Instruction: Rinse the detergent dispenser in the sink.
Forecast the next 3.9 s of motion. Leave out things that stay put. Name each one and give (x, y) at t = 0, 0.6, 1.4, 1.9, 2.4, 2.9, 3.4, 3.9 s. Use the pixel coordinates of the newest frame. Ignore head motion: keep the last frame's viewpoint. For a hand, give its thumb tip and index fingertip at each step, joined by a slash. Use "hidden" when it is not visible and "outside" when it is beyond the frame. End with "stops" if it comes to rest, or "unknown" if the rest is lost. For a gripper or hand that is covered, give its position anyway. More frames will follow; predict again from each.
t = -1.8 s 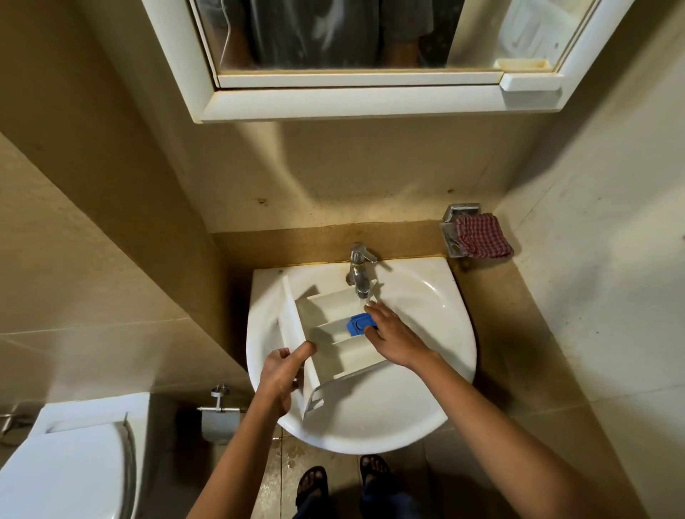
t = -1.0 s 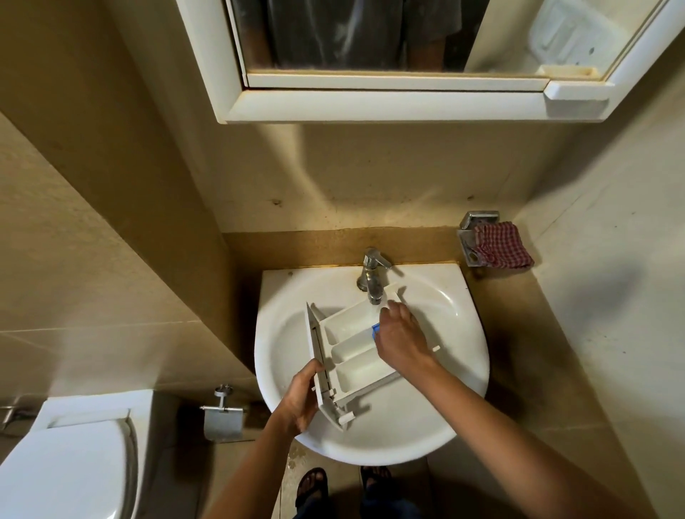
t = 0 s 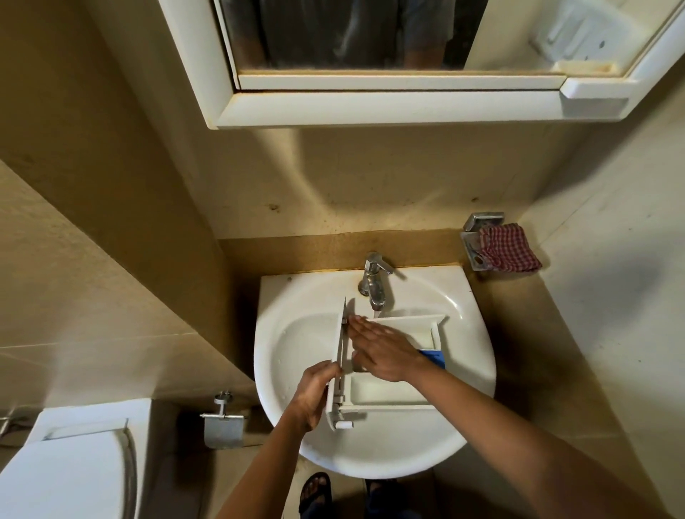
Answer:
white detergent dispenser drawer with blue insert: (383, 366) (380, 355) (365, 361) (364, 360) (350, 359) (304, 355) (325, 344) (347, 336)
left hand: (345, 375)/(351, 378) (354, 374)/(353, 368) (343, 387)/(332, 365) (340, 383)/(324, 360) (325, 388)/(312, 363) (306, 373)/(255, 355) (348, 382)/(313, 385) (366, 377)/(353, 382)
right hand: (353, 351)/(347, 319) (350, 352)/(348, 318) (362, 351)/(389, 340) (366, 347)/(391, 348) (360, 348)/(378, 347) (394, 337)/(390, 339) (384, 327)/(395, 328) (388, 341)/(387, 324)

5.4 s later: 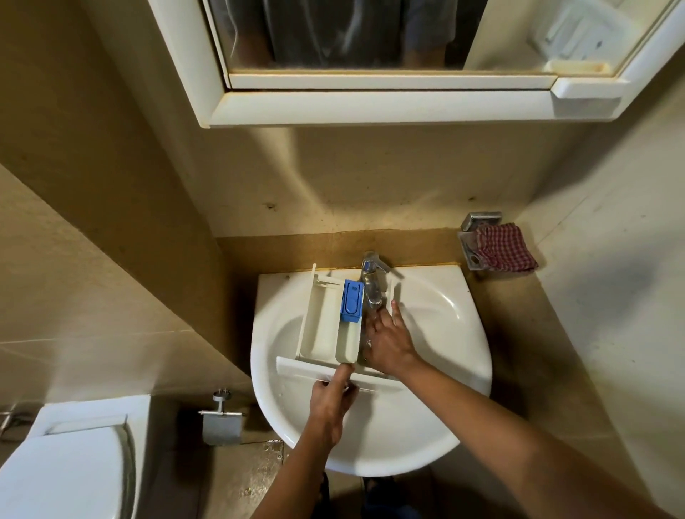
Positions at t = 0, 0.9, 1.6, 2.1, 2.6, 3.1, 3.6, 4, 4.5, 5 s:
white detergent dispenser drawer with blue insert: (345, 330) (327, 362) (343, 364) (364, 357) (360, 359) (358, 360) (357, 359) (356, 358) (357, 360) (351, 357)
left hand: (353, 371)/(355, 376) (326, 342)/(316, 383) (337, 368)/(336, 387) (372, 378)/(376, 396) (367, 396)/(369, 411) (366, 391)/(366, 404) (360, 400)/(362, 401) (359, 403)/(362, 400) (357, 403)/(361, 402) (353, 402)/(353, 407)
right hand: (362, 344)/(362, 309) (359, 393)/(362, 405) (390, 339)/(389, 334) (416, 337)/(398, 317) (411, 341)/(397, 323) (410, 339)/(396, 322) (412, 342)/(397, 324) (410, 340)/(395, 317) (384, 358)/(368, 349) (354, 379)/(339, 353)

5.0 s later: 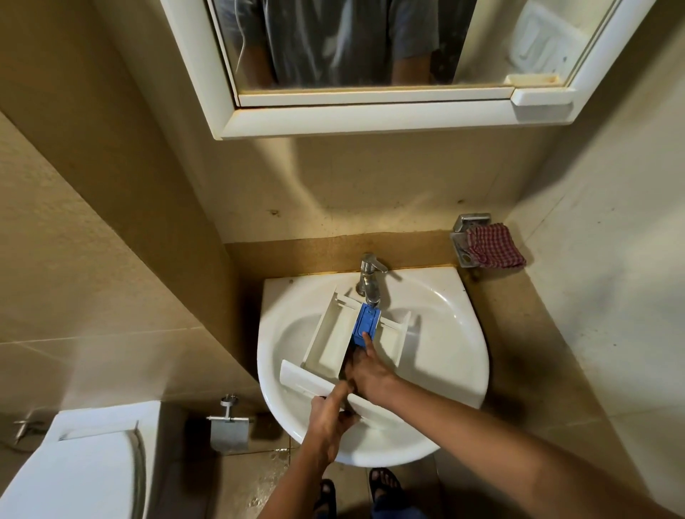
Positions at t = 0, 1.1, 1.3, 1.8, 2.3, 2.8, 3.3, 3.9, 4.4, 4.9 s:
white detergent dispenser drawer with blue insert: (351, 351) (347, 354) (343, 356) (335, 360) (326, 365) (315, 365) (329, 349) (338, 350) stops
left hand: (354, 393)/(354, 399) (354, 379)/(354, 395) (352, 377)/(348, 395) (353, 368)/(341, 387) (360, 364)/(316, 377) (353, 353)/(319, 375) (323, 367)/(323, 389) (336, 381)/(336, 389) stops
right hand: (355, 374)/(341, 350) (357, 364)/(358, 351) (357, 364)/(356, 359) (354, 368)/(351, 369) (331, 394)/(330, 389) (382, 348)/(371, 342) (378, 314)/(369, 304) (357, 341)/(370, 315) (349, 354)/(358, 327) (350, 350)/(349, 325)

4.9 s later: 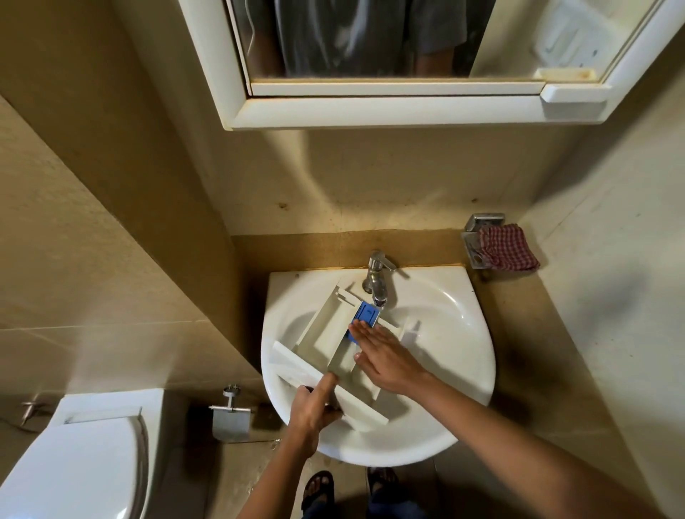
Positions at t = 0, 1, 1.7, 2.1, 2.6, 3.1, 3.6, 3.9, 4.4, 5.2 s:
white detergent dispenser drawer with blue insert: (340, 349) (376, 355) (383, 349) (393, 351) (400, 352) (412, 348) (411, 354) (406, 353) (399, 350) (354, 341)
left hand: (340, 381)/(342, 388) (337, 340)/(344, 371) (333, 334)/(359, 357) (343, 341)/(369, 365) (367, 338)/(382, 352) (361, 324)/(379, 346) (359, 322)/(376, 349) (355, 322)/(368, 350) (351, 323)/(366, 348) (346, 333)/(312, 308)
right hand: (356, 349)/(355, 323) (412, 324)/(416, 328) (418, 324)/(430, 320) (424, 326)/(444, 306) (444, 326)/(459, 302) (364, 341)/(365, 314) (364, 342)/(364, 319) (366, 368)/(362, 344) (362, 353)/(365, 320) (429, 329)/(421, 329)

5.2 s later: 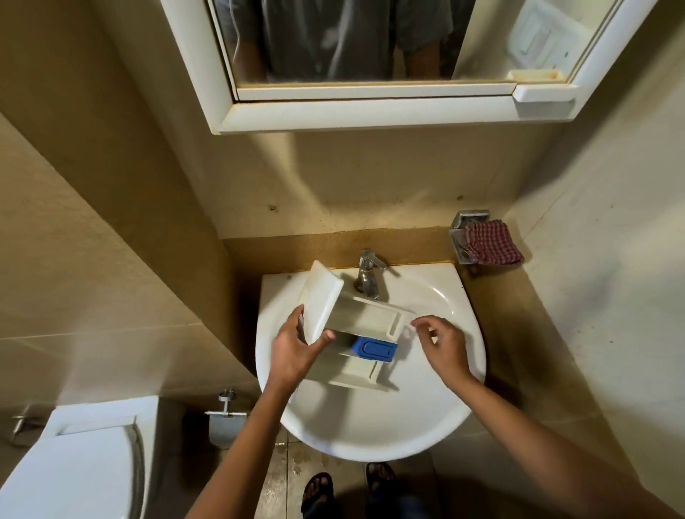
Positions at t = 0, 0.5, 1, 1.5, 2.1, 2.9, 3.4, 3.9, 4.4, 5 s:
white detergent dispenser drawer with blue insert: (347, 338) (317, 307) (298, 298) (320, 333) (335, 320) (337, 359) (357, 339) (379, 337) (382, 336) (360, 341)
left hand: (338, 331)/(304, 308) (333, 348)/(315, 281) (321, 336)/(291, 273) (330, 332)/(297, 291) (359, 338)/(348, 281) (339, 324)/(280, 281) (334, 329)/(329, 318) (357, 331)/(346, 323) (356, 327)/(350, 323) (330, 324)/(328, 316)
right hand: (419, 324)/(411, 325) (394, 322)/(385, 320) (372, 303)/(367, 303) (381, 298)/(370, 307) (381, 307)/(370, 309) (389, 333)/(379, 345) (404, 316)/(399, 320) (416, 307)/(413, 309) (418, 308)/(416, 311) (406, 313)/(400, 317)

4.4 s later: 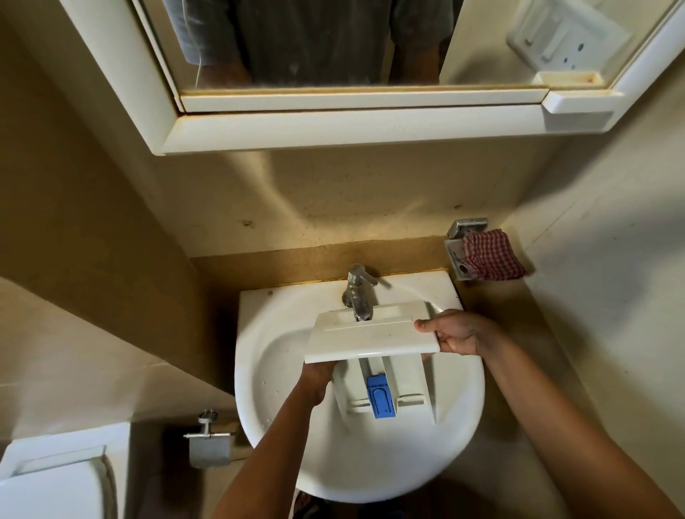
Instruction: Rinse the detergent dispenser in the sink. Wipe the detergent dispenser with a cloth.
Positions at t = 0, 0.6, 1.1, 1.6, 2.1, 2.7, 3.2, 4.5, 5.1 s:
white detergent dispenser drawer with blue insert: (375, 360) (351, 366) (340, 390) (338, 389) (319, 393) (318, 397) (312, 360) (362, 372) (355, 369)
chrome faucet lever: (364, 275) (364, 275) (364, 275) (364, 275) (361, 277) (354, 287) hidden hidden hidden
left hand: (345, 349)/(339, 343) (318, 348)/(315, 338) (303, 353)/(301, 358) (285, 375)/(289, 380) (264, 373)/(262, 386) (272, 371)/(266, 377) (273, 356)/(270, 338) (322, 358)/(312, 359) (307, 363)/(304, 356)
right hand: (414, 329)/(411, 331) (401, 336)/(394, 339) (402, 338)/(395, 350) (388, 331)/(386, 335) (372, 288)/(369, 291) (371, 306)/(371, 319) (393, 325)/(403, 323) (490, 289)/(491, 265) (531, 250)/(525, 244)

